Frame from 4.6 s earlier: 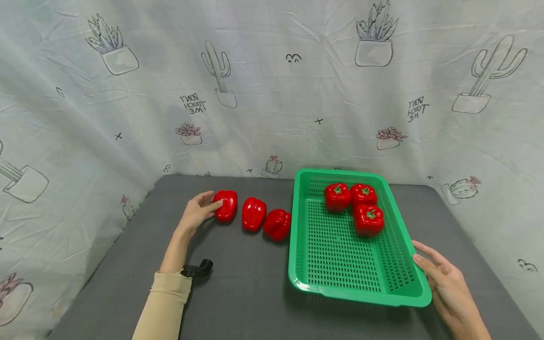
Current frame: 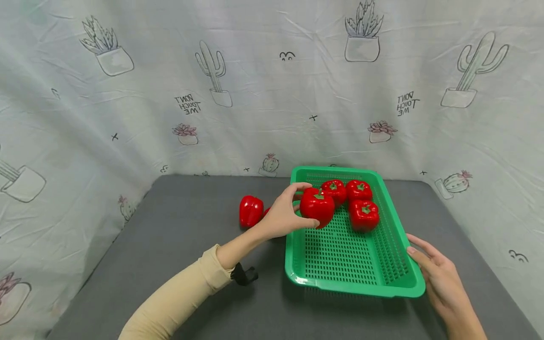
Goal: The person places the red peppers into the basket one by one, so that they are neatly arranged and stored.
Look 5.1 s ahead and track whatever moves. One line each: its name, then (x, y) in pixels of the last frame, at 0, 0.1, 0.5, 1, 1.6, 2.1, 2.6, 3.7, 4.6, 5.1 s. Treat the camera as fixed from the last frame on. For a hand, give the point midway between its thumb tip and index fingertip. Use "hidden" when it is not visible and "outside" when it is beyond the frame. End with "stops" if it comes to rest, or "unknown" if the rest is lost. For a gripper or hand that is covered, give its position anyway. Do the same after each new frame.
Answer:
red bell pepper: (317, 207) (321, 207) (330, 208) (335, 208) (337, 214) stops
left hand: (314, 204) (317, 203) (328, 207) (331, 208) (334, 215) (337, 218) (337, 215) (337, 214) (322, 187) (232, 187)

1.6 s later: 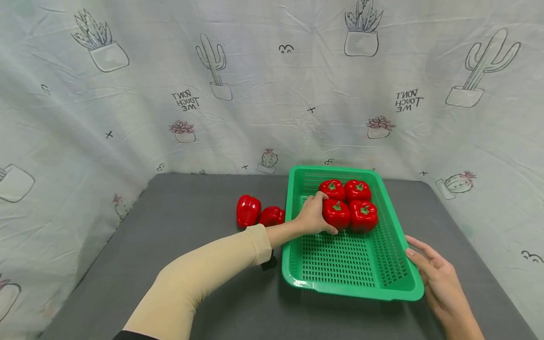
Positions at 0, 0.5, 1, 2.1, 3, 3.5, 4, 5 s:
left hand: (332, 215) (335, 218) (336, 215) (336, 214) (321, 188) (229, 186) (232, 192) (236, 199)

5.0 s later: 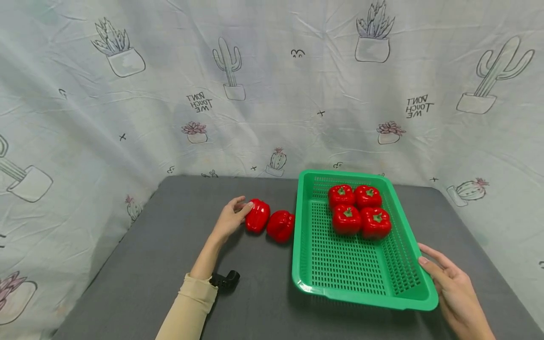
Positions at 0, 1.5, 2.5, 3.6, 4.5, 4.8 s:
red bell pepper: (257, 215) (257, 221) (252, 217) (250, 206) (265, 192) (317, 210)
left hand: (245, 202) (250, 213) (247, 209) (244, 199) (259, 188) (314, 207)

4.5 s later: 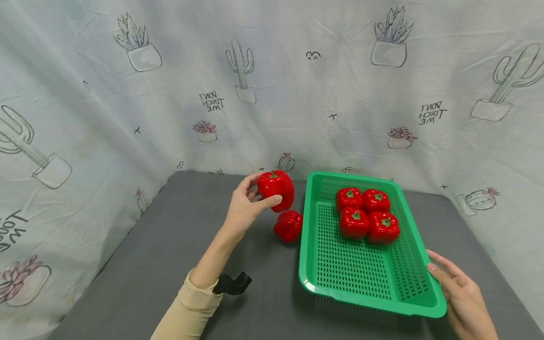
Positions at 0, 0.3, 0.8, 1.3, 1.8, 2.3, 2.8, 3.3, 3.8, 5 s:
red bell pepper: (275, 190) (327, 210) (370, 246) (377, 255) (384, 255) (389, 257) stops
left hand: (270, 186) (323, 207) (365, 242) (373, 254) (380, 257) (384, 258) (381, 261) (382, 263) (376, 268) (288, 236)

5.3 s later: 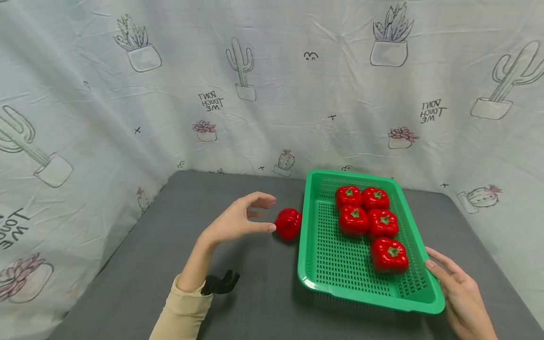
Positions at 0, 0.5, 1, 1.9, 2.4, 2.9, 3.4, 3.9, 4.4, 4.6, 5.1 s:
red bell pepper: (288, 224) (288, 224) (288, 225) (286, 224) (275, 213) (275, 207) (279, 208) (283, 211) (290, 214) (296, 218) (332, 234)
left hand: (272, 215) (274, 218) (282, 226) (278, 223) (272, 208) (273, 202) (278, 203) (284, 206) (293, 211) (299, 216) (337, 233)

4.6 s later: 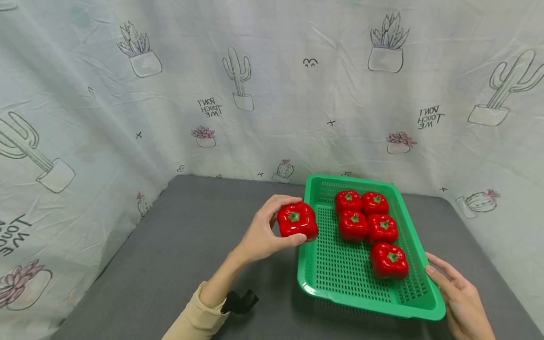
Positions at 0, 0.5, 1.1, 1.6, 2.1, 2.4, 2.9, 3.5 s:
red bell pepper: (298, 222) (333, 238) (349, 239) (356, 246) (356, 249) stops
left hand: (300, 220) (337, 237) (352, 235) (359, 242) (359, 248) (359, 248) (354, 251) (352, 249)

